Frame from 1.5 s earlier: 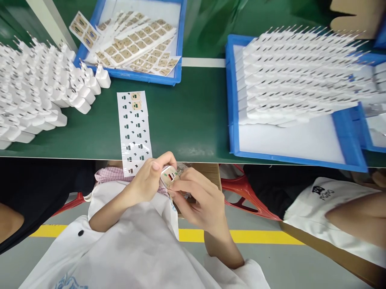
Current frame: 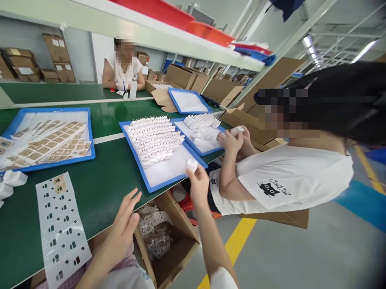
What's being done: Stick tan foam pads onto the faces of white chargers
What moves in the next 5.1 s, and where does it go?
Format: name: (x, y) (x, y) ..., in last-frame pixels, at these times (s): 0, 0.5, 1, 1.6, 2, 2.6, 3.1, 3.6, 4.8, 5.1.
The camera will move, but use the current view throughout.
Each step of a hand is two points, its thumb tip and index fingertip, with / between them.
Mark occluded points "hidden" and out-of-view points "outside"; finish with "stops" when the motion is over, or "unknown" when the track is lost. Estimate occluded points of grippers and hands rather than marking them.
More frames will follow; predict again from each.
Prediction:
white charger: hidden hidden hidden hidden hidden hidden hidden (29, 270) (24, 278) outside
white pad backing sheet: (62, 225) (62, 225) (64, 223) (62, 229) (63, 233) (6, 247) stops
tan foam pad: (60, 189) (60, 189) (60, 189) hidden hidden (52, 222) (55, 225) outside (24, 274) outside
left hand: (137, 212)/(141, 195) (85, 209)/(97, 199) (62, 218)/(68, 210) (65, 191)/(68, 180) (66, 193)/(69, 185) (23, 212)/(40, 196) outside/(1, 223) (48, 271)/(37, 247) outside/(33, 255) outside/(31, 267)

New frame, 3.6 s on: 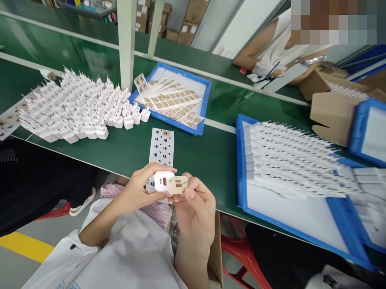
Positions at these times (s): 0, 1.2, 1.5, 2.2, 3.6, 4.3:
white charger: (162, 181) (168, 186) (163, 190) (162, 189) (159, 190) (161, 186)
tan foam pad: (177, 185) (185, 188) (174, 194) (168, 192) (159, 190) (161, 187)
left hand: (171, 193)/(172, 172) (167, 199)/(174, 177) (166, 209)/(177, 184) (168, 212)/(175, 183) (142, 180)/(169, 188) (146, 183)/(166, 183)
right hand: (186, 186)/(185, 202) (191, 191)/(187, 205) (183, 197)/(181, 211) (176, 196)/(177, 212) (158, 192)/(169, 201) (161, 181)/(171, 191)

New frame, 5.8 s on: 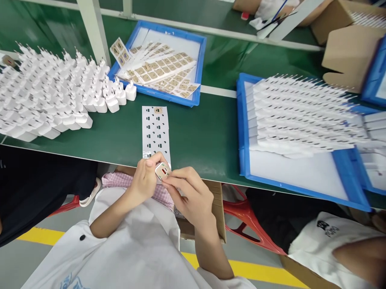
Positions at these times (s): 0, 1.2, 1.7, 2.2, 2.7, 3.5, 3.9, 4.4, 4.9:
white charger: (162, 171) (173, 183) (170, 184) (170, 185) (168, 185) (186, 177) (264, 200) hidden hidden
white pad backing sheet: (156, 138) (156, 138) (156, 138) (156, 138) (156, 138) (156, 138) (156, 138) (153, 145) (155, 150)
tan foam pad: (162, 171) (174, 183) (171, 183) (171, 184) (170, 185) hidden hidden hidden hidden
left hand: (148, 158)/(164, 173) (157, 160)/(175, 187) (161, 162)/(170, 186) (159, 163)/(169, 187) (157, 170)/(167, 187) (167, 173)/(186, 161) (256, 200)/(242, 165) (151, 148)/(150, 137) (154, 118)/(156, 106)
right hand: (166, 181)/(162, 183) (171, 191)/(173, 200) (169, 188)/(169, 196) (166, 191)/(167, 194) (170, 188)/(171, 195) unknown

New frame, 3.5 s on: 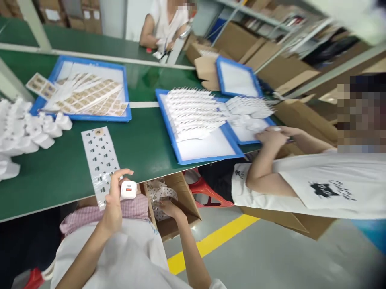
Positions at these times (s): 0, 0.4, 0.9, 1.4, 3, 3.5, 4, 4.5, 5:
white charger: (128, 189) (189, 180) hidden hidden hidden hidden hidden hidden hidden
white charger: hidden hidden hidden hidden hidden hidden (4, 170) (55, 189) (101, 212)
white pad backing sheet: (103, 165) (103, 165) (103, 169) (107, 172) (164, 197) (162, 191) hidden hidden hidden
tan foam pad: (100, 132) (100, 132) (100, 132) hidden (183, 201) (164, 201) (148, 201) (128, 215) (119, 204)
left hand: (104, 195)/(129, 174) (176, 186)/(169, 161) (102, 171)/(101, 161) (97, 144)/(97, 132) (168, 187)/(165, 192) (190, 209)/(189, 208) (34, 181)/(52, 170) (60, 192)/(52, 183) (106, 230)/(105, 193)

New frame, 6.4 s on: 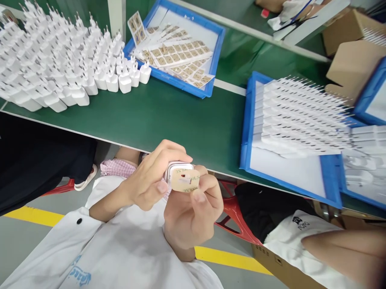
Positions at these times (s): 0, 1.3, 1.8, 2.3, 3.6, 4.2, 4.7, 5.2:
white charger: (175, 172) (177, 172) (171, 160) (171, 156) (168, 159) (172, 160) (174, 164) (213, 175)
tan foam pad: (185, 179) (183, 175) (172, 161) (173, 157) (169, 160) (173, 160) (240, 171) hidden
left hand: (171, 188)/(195, 165) (177, 187)/(196, 165) (160, 148)/(178, 155) (155, 162)/(173, 144) (155, 149)/(171, 154) (163, 142)/(172, 159) (158, 148)/(176, 163) (211, 155)/(210, 155)
right hand: (196, 185)/(191, 198) (189, 179)/(188, 193) (161, 163)/(175, 155) (161, 151)/(163, 153) (166, 166)/(166, 154) (176, 168)/(170, 171) (234, 174)/(222, 170) (207, 178)/(205, 170)

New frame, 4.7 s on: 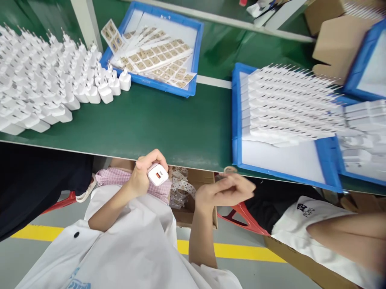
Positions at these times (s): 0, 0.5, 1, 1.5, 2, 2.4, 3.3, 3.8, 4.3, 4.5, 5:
white charger: (157, 174) (202, 178) outside hidden hidden hidden hidden hidden hidden hidden hidden
white charger: hidden hidden hidden hidden (369, 136) (320, 159) (201, 178) (186, 172) (183, 168) (187, 168) (191, 176)
tan foam pad: hidden hidden hidden hidden hidden hidden (204, 180) (190, 174) (188, 168) (192, 168) (229, 162)
left hand: (137, 163)/(162, 171) (196, 159)/(199, 157) (282, 150)/(256, 142) unknown
right hand: (223, 174)/(213, 170) (200, 179)/(198, 171) (377, 154)/(367, 149) outside (356, 129)/(362, 115) (317, 151)/(314, 150) (202, 181)/(209, 172) (186, 180)/(193, 169) (186, 179)/(192, 170) (194, 179)/(189, 177) (245, 166)/(224, 166)

